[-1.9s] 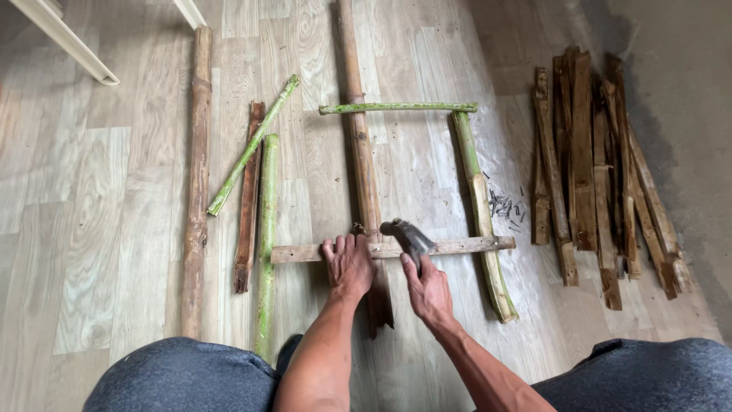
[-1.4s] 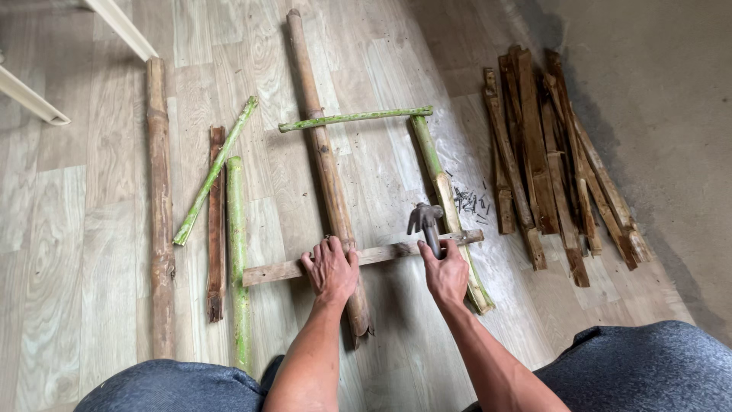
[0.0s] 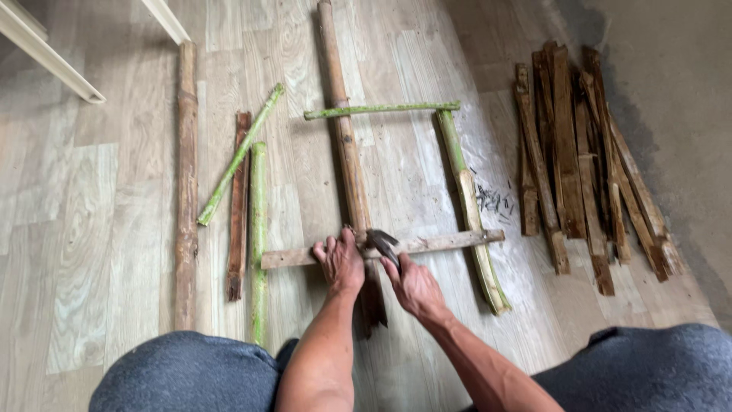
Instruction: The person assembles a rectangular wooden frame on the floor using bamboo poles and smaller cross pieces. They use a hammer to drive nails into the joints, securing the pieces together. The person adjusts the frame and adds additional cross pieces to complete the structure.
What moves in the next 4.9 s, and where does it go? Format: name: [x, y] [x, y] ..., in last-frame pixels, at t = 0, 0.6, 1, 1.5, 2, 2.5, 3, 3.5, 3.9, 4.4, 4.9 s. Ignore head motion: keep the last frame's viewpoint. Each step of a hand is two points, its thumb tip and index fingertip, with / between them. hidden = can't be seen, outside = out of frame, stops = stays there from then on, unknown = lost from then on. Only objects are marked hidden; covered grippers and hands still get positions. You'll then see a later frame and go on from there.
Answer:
claw hammer: [388, 251] [384, 248] [388, 248] [392, 240] [383, 247] [383, 251] [386, 249] [475, 249] [535, 265] [514, 261] [518, 252]
left hand: [348, 244]/[348, 235] [348, 248]/[347, 234] [347, 240]/[348, 233] [350, 238]/[352, 233] [349, 237]/[351, 237] [348, 239]/[351, 234] [352, 238]/[353, 226] [440, 247]/[441, 225] [460, 255]/[464, 235] stops
right hand: [385, 259]/[400, 266] [384, 255]/[397, 263] [385, 256]/[397, 268] [385, 253]/[397, 264] [379, 257]/[392, 266] [379, 260]/[394, 273] [382, 261]/[397, 274] [469, 251]/[469, 268] [526, 266]/[519, 280] [507, 259]/[508, 271] [509, 255]/[505, 269]

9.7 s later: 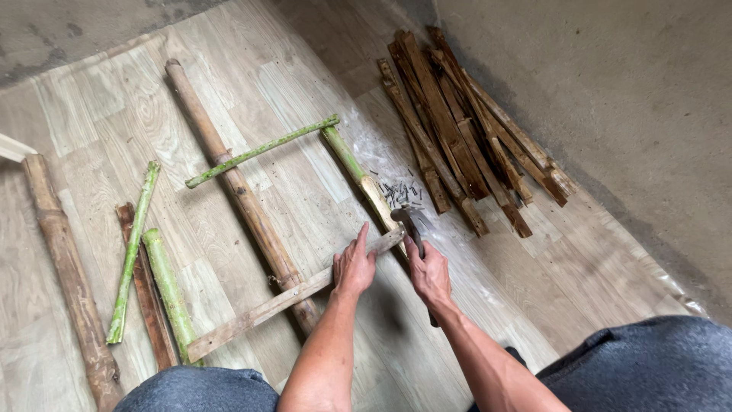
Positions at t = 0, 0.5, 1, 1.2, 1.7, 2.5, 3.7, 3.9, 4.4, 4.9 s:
claw hammer: [414, 235] [430, 234] [427, 241] [431, 232] [415, 244] [442, 232] [442, 220] stops
small metal nails: hidden hidden hidden hidden hidden hidden hidden hidden [410, 209] [369, 193]
left hand: [374, 254]/[363, 221] [372, 253]/[362, 223] [372, 252]/[361, 223] [371, 253]/[362, 225] [372, 251]/[364, 230] [365, 255]/[361, 241] [363, 241]/[356, 227] [366, 232]/[359, 217] [365, 226]/[359, 213] [344, 209]/[340, 205]
right hand: [409, 239]/[415, 264] [418, 236]/[419, 263] [420, 242]/[420, 269] [423, 237]/[421, 264] [407, 245]/[416, 270] [438, 247]/[454, 242] [420, 200]/[424, 193] [411, 209]/[415, 206] [411, 213]/[416, 211] [370, 191]/[369, 191]

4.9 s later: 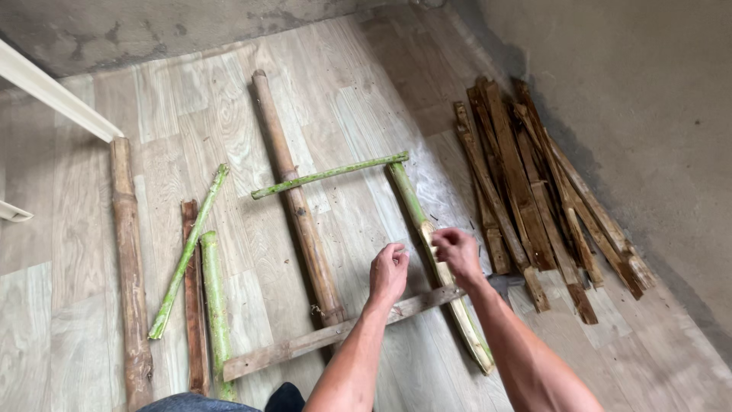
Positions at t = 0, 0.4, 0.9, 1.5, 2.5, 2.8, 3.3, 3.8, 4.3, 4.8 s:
claw hammer: [503, 290] [503, 290] [503, 290] [503, 290] [503, 290] [503, 290] [503, 290] [500, 290] [504, 292] [477, 246]
small metal nails: [433, 240] [394, 244] [420, 252] [404, 250] [440, 257] [446, 247] [454, 255] [431, 253] [413, 248] [362, 232]
left hand: [406, 253]/[402, 247] [390, 240]/[393, 240] [420, 248]/[416, 248] [410, 247]/[407, 247] [448, 258]/[445, 256] [448, 251]/[449, 241] [451, 262]/[453, 255] [433, 255]/[431, 253] [418, 251]/[413, 248] [369, 232]/[365, 229]
right hand: [434, 238]/[433, 237] [398, 243]/[399, 240] [427, 250]/[425, 244] [455, 245]/[456, 241] [466, 247]/[464, 241] [468, 249]/[465, 247] [457, 258]/[459, 258] [502, 280]/[528, 277] [496, 301]/[523, 285] [474, 252]/[482, 247]

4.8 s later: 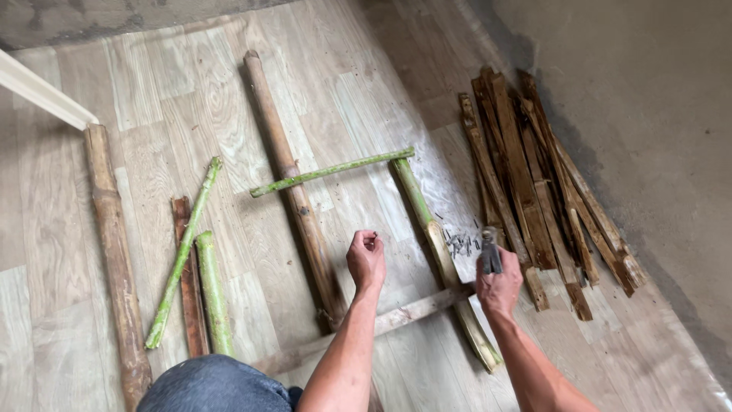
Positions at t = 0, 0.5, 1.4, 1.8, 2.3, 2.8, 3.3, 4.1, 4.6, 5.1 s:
claw hammer: [492, 256] [388, 220] [354, 186] [353, 155] [334, 144] [338, 155] [345, 136] [326, 145] [324, 133] [320, 135]
small metal nails: [373, 238] [338, 226] [304, 203] [301, 206] hidden hidden hidden hidden hidden hidden
left hand: [379, 239]/[375, 235] [345, 226]/[343, 224] [311, 194]/[308, 197] [307, 201]/[304, 199] [309, 195]/[304, 194] [312, 184]/[307, 180] [311, 186]/[307, 179] stops
right hand: [485, 259]/[492, 253] [383, 234]/[387, 239] [351, 197]/[355, 195] [349, 174]/[350, 173] [339, 167]/[339, 171] [337, 173]/[351, 186] [357, 160]/[354, 163] [334, 168]/[330, 166] [327, 157]/[332, 163] [325, 158]/[322, 160]

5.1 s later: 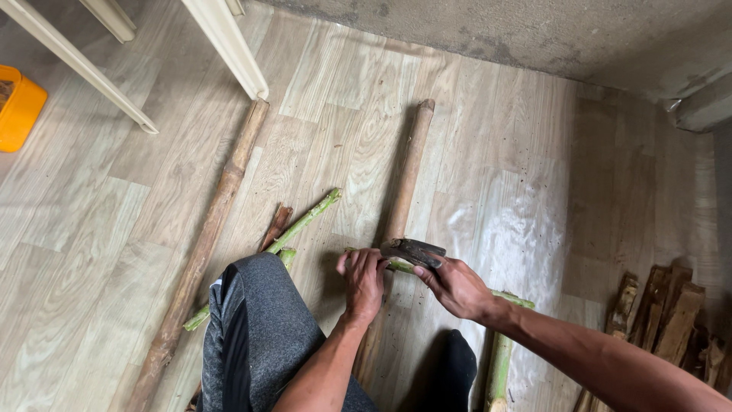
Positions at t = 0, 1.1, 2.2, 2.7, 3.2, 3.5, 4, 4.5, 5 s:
claw hammer: [422, 256] [414, 259] [418, 258] [413, 251] [414, 254] [409, 267] [407, 275] [397, 290] [396, 293]
left hand: [383, 261]/[382, 256] [382, 263]/[386, 258] [386, 262]/[388, 255] [386, 262]/[390, 255] [382, 264]/[389, 255] [380, 269]/[384, 254] [383, 277]/[386, 261] [374, 286]/[383, 276] [377, 288]/[382, 279]
right hand: [416, 266]/[414, 255] [413, 270]/[417, 258] [416, 266]/[423, 265] [407, 261]/[414, 258] [408, 263]/[416, 250] [398, 277]/[405, 273] [392, 279]/[396, 287] [383, 296]/[387, 307] [380, 297]/[386, 303]

